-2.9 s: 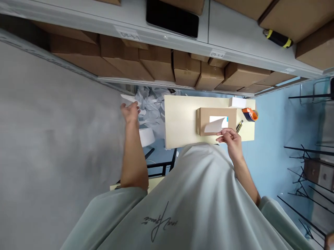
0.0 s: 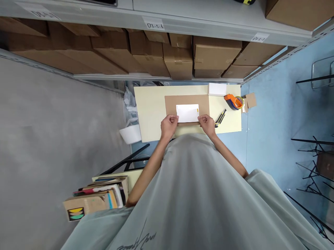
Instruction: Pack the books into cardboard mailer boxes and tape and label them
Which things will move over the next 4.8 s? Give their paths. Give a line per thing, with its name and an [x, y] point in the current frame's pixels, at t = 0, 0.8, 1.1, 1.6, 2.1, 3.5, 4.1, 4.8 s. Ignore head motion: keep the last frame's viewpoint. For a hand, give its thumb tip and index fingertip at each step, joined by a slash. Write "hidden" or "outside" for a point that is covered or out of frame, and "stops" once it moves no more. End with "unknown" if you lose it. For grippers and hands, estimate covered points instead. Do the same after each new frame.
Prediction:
left hand: [177, 117]/[176, 119] [176, 113]/[176, 114] [176, 113]/[177, 115] [177, 113]/[174, 109] [180, 124]/[176, 111] [178, 120]/[180, 121] [186, 117]/[187, 120] [201, 118]/[198, 119]
right hand: [197, 115]/[200, 120] [199, 113]/[198, 116] [200, 112]/[198, 116] [199, 113]/[199, 115] [197, 123]/[198, 113] [195, 121]/[197, 111] [200, 119]/[202, 109] [229, 104]/[230, 104]

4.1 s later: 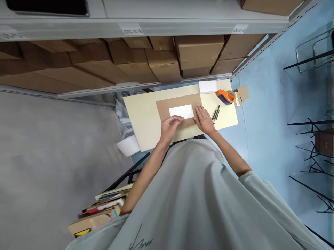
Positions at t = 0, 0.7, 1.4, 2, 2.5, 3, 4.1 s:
white adhesive label: [182, 112] [182, 112] [182, 112] [182, 112] [182, 112] [179, 103] [179, 103]
brown cardboard mailer box: [181, 111] [181, 111] [181, 111] [181, 111] [181, 111] [179, 103] [179, 103]
orange and blue tape dispenser: [225, 97] [224, 95] [200, 115] [188, 129] [196, 122] [195, 111] [226, 106]
left hand: [181, 119]/[182, 121] [196, 117]/[193, 118] [176, 127]/[174, 123] [159, 137]/[160, 130] [170, 131]/[170, 128] [175, 122]/[175, 117] [160, 127]/[157, 122]
right hand: [195, 118]/[195, 108] [222, 99]/[223, 98] [200, 123]/[202, 121] [189, 138]/[190, 132] [196, 130]/[196, 125] [195, 118]/[194, 113] [218, 104]/[218, 106]

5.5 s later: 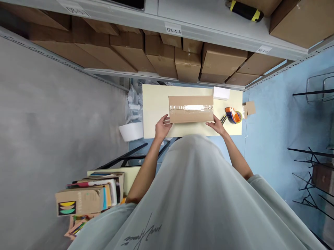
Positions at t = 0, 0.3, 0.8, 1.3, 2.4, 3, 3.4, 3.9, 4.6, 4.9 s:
white adhesive label: hidden [191, 121] [192, 108] [193, 109] hidden [194, 100] [194, 100] [194, 100] [192, 122] [191, 116]
left hand: [173, 123]/[170, 116] [174, 119]/[172, 115] [170, 110]/[168, 109] [170, 117]/[169, 115] [168, 108]/[167, 104] [171, 113]/[169, 110] [170, 112]/[167, 110] [172, 119]/[165, 106] [177, 110]/[177, 108] [178, 116]/[176, 111]
right hand: [205, 123]/[207, 111] [209, 116]/[209, 112] [210, 109]/[210, 110] [211, 112]/[209, 112] [212, 107]/[212, 107] [214, 113]/[211, 114] [214, 112]/[212, 115] [214, 113]/[212, 115] [207, 110]/[210, 112] [206, 112]/[207, 111]

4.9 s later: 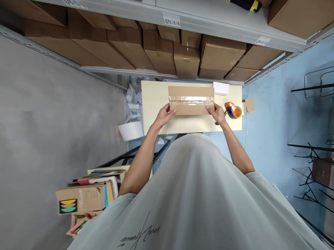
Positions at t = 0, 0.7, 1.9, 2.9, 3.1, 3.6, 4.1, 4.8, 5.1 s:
white adhesive label: [191, 110] [190, 97] [190, 101] stops
orange and blue tape dispenser: [233, 110] [233, 110] [224, 114] [221, 120] [220, 122] [219, 124] [218, 127] stops
left hand: [178, 111]/[175, 106] [179, 117]/[174, 116] [214, 116]/[210, 105] [211, 119]/[216, 112] [211, 119]/[221, 112] [216, 120]/[220, 118] [223, 120]/[221, 116] [223, 125]/[218, 118] [221, 126]/[220, 116]
right hand: [206, 106]/[207, 106] [205, 116]/[206, 110] [223, 123]/[221, 121] [223, 128]/[220, 122] [223, 129]/[218, 124] [222, 131]/[217, 127] [221, 134]/[217, 130] [222, 136]/[219, 132] [222, 136]/[219, 132]

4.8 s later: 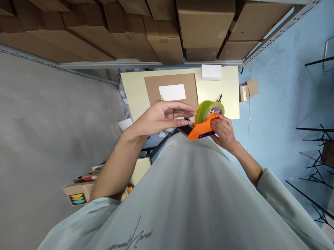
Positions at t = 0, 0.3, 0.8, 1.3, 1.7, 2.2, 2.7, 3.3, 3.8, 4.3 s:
orange and blue tape dispenser: [204, 122] [202, 123] [201, 128] [198, 129] [196, 126] [196, 125] [198, 126] [202, 129] [201, 126] [207, 113]
left hand: [192, 125]/[193, 113] [189, 127]/[194, 111] [190, 119]/[195, 107] [179, 112]/[185, 119] [189, 113]/[184, 110] [179, 113]/[177, 115] [160, 114]/[158, 115] [185, 130]/[182, 127] [167, 121]/[165, 122] [162, 120]/[159, 121]
right hand: [207, 131]/[204, 126] [207, 132]/[203, 127] [205, 132]/[200, 130] [206, 135]/[199, 132] [203, 135]/[200, 132] [190, 140]/[204, 130] [193, 139]/[207, 132] [196, 143]/[206, 135] [199, 138]/[209, 130] [204, 121]/[209, 114]

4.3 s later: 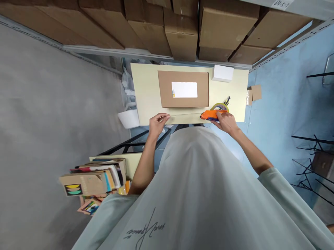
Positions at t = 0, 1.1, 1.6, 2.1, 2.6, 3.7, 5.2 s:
white adhesive label: [185, 90] [185, 90] [185, 90] [188, 88] [192, 91] [194, 82] [190, 90]
brown cardboard mailer box: [184, 90] [184, 90] [184, 90] [186, 87] [191, 90] [195, 82] [193, 89]
orange and blue tape dispenser: [215, 113] [200, 120] [200, 122] [203, 119] [231, 107] [222, 106] [215, 110]
left hand: [171, 116]/[168, 117] [166, 101]/[164, 101] [162, 97]/[164, 98] [176, 96]/[171, 93] [180, 96]/[174, 93] [187, 70]/[170, 62] [204, 84]/[196, 70]
right hand: [212, 121]/[217, 115] [194, 125]/[202, 122] [194, 126]/[202, 125] [200, 124]/[204, 121] [231, 112]/[232, 110] [222, 111]/[221, 107] [220, 112]/[216, 111]

